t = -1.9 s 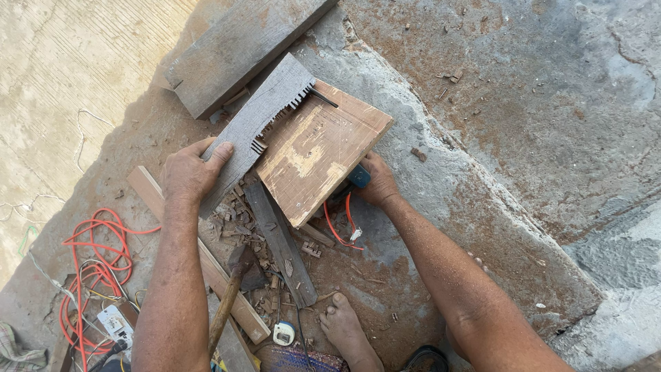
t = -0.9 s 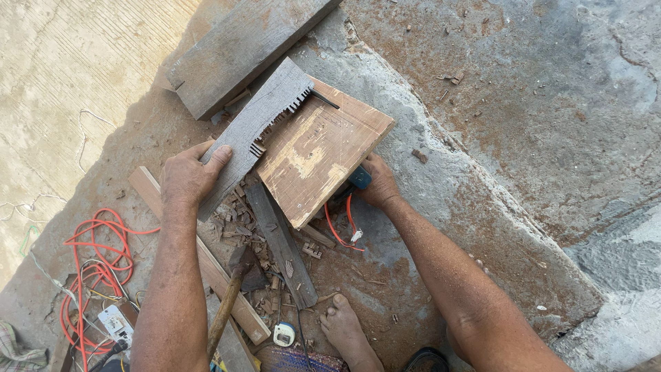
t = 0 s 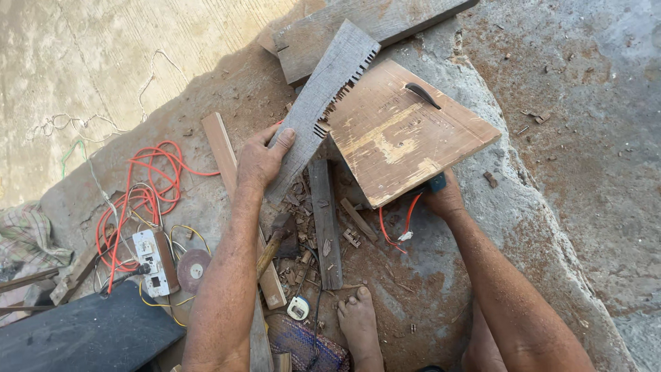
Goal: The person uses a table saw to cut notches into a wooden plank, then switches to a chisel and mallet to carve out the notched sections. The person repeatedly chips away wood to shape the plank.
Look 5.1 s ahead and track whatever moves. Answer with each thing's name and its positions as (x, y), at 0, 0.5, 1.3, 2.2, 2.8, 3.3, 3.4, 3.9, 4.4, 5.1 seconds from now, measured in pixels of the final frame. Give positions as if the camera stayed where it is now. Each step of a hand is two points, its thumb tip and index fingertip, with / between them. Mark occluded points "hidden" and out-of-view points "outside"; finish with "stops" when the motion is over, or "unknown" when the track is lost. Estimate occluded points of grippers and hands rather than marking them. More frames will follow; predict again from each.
notched grey wooden plank: (317, 103) (294, 168) (346, 81) (381, 63) (383, 63) (389, 67) (391, 65) (385, 64) (380, 63) (389, 67)
left hand: (292, 133)/(279, 125) (274, 191)/(310, 189) (321, 89)/(308, 90) (361, 63)/(343, 67) (365, 62)/(346, 68) (370, 66)/(350, 70) (370, 66)/(350, 71) (367, 63)/(348, 69) (362, 64)/(344, 69) (369, 69)/(349, 74)
right hand: (415, 185)/(419, 164) (421, 197)/(433, 176) (406, 188)/(412, 162) (402, 187)/(407, 167) (399, 186)/(408, 164) stops

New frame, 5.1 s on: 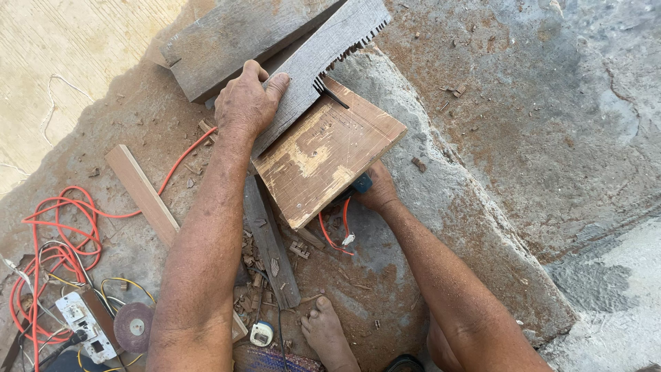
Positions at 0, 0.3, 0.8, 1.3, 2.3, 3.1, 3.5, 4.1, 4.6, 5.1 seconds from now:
notched grey wooden plank: (306, 70) (307, 70) (298, 70) (308, 69) (239, 176) (242, 285) (198, 266) (212, 227) (199, 244) (209, 247)
axe with wooden handle: hidden hidden hidden hidden outside outside (197, 363) outside outside outside
left hand: (285, 76)/(265, 82) (285, 77)/(265, 81) (281, 71)/(261, 76) (287, 76)/(267, 83) (223, 211)/(257, 200) (269, 277)/(287, 270) (231, 265)/(258, 256) (230, 323)/(231, 298) outside/(139, 347) outside/(111, 314)
right hand: (347, 188)/(351, 162) (346, 187)/(350, 162) (345, 186)/(350, 161) (346, 186)/(351, 160) (384, 195)/(385, 176) (211, 228)/(208, 207) (175, 229)/(169, 189) (199, 180)/(187, 170) (153, 191)/(167, 204) (169, 203)/(171, 210)

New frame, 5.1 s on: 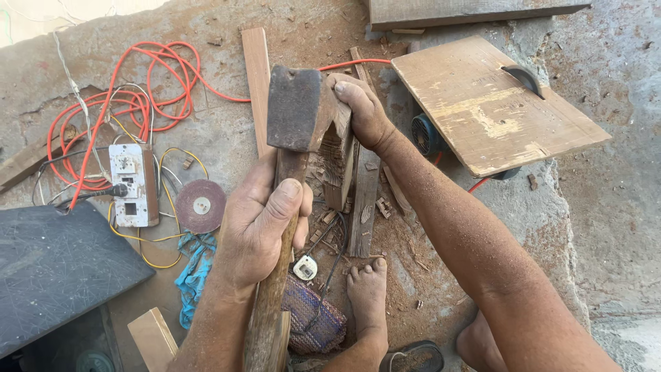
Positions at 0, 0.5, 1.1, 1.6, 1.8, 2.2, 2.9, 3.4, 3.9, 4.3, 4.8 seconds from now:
notched grey wooden plank: (339, 150) (342, 162) (340, 161) (341, 151) (341, 167) (342, 165) (343, 141) (343, 152) (340, 125) (342, 118) (340, 130)
axe with wooden handle: hidden hidden hidden hidden (272, 221) (293, 212) (282, 224) (281, 214) (288, 225) (267, 243) (261, 243)
left hand: (290, 182)/(302, 149) (323, 181)/(334, 161) (302, 188)/(315, 168) (285, 198)/(300, 173) (274, 229)/(295, 195) (277, 234)/(294, 217) (311, 206)/(324, 199) (306, 211)/(314, 211) (303, 227)/(318, 221) (276, 257)/(299, 231) (258, 269)/(278, 235)
right hand: (341, 87)/(321, 96) (339, 97)/(326, 86) (344, 89)/(319, 93) (348, 90)/(325, 95) (350, 93)/(327, 101) (347, 91)/(321, 95) (346, 87)/(328, 101) (347, 94)/(329, 104) (343, 92)/(326, 106) (340, 102)/(326, 109) (347, 84)/(330, 98)

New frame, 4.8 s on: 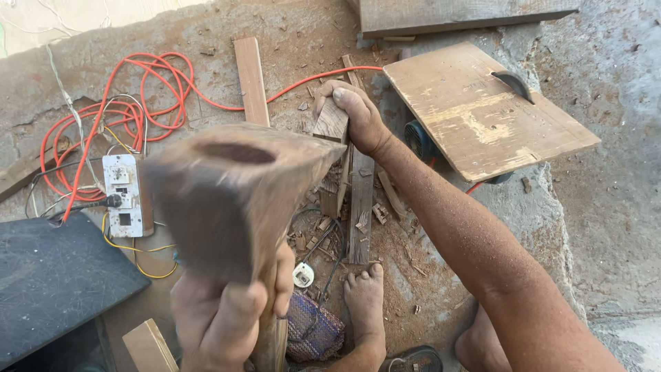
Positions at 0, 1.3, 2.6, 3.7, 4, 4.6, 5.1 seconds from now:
notched grey wooden plank: (332, 139) (339, 143) (337, 157) (334, 150) (322, 146) (328, 156) (323, 156)
axe with wooden handle: (253, 263) (296, 238) (268, 245) (288, 250) (294, 254) (283, 253) (276, 254)
left hand: (252, 283)/(271, 247) (313, 205)/(320, 179) (269, 221)/(285, 209) (295, 223)/(305, 197) (313, 209)/(321, 192) (285, 222)/(300, 199) (276, 224)/(295, 222)
right hand: (338, 94)/(321, 108) (342, 97)/(325, 107) (347, 93)/(331, 107) (332, 98)/(315, 111) (330, 97)/(314, 109) (328, 101)/(312, 115) (317, 107)/(303, 119)

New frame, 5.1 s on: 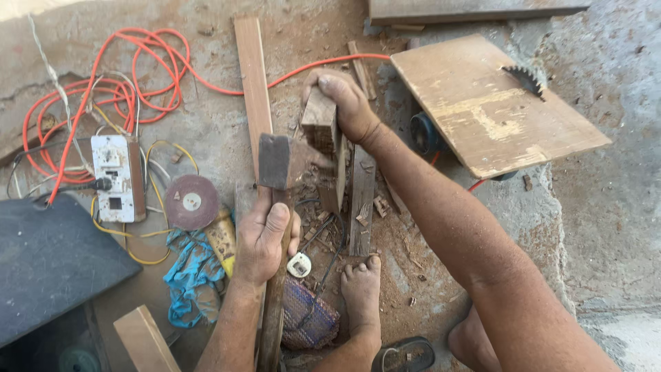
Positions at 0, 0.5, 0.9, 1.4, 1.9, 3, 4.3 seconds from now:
notched grey wooden plank: (326, 143) (340, 157) (388, 224) (393, 243) (396, 235) stops
axe with wooden handle: (277, 243) (278, 256) (292, 272) (319, 244) (325, 239) (325, 239) (326, 254)
left hand: (277, 212)/(297, 209) (276, 212)/(292, 205) (300, 222)/(298, 203) (332, 219)/(315, 191) (378, 255)/(379, 254) (387, 249)/(392, 238) (335, 245)/(313, 220)
right hand: (322, 89)/(306, 102) (343, 86)/(326, 105) (467, 216)/(451, 234) (486, 281)/(474, 291) (499, 266)/(484, 281) (484, 278)/(469, 291) (496, 255)/(476, 274)

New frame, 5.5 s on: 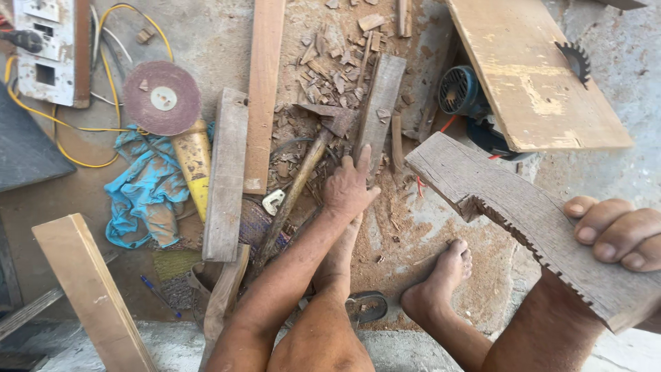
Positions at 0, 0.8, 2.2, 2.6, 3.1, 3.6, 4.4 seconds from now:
notched grey wooden plank: (522, 215) (451, 108) (438, 63) (448, 67) (444, 66) (449, 74) (434, 82)
axe with wooden handle: (296, 188) (298, 172) (399, 223) (345, 214) (354, 215) (371, 205) (349, 222)
dark grey wooden batten: (374, 126) (361, 171) stops
left hand: (379, 195)/(362, 147) (323, 164)/(304, 131) (502, 205)/(469, 184) (407, 214)/(402, 182) (397, 207)/(398, 192) (420, 189)/(413, 169) (407, 216)/(366, 128)
right hand: outside/(620, 269) (568, 42)/(513, 64) outside outside outside outside outside/(459, 10)

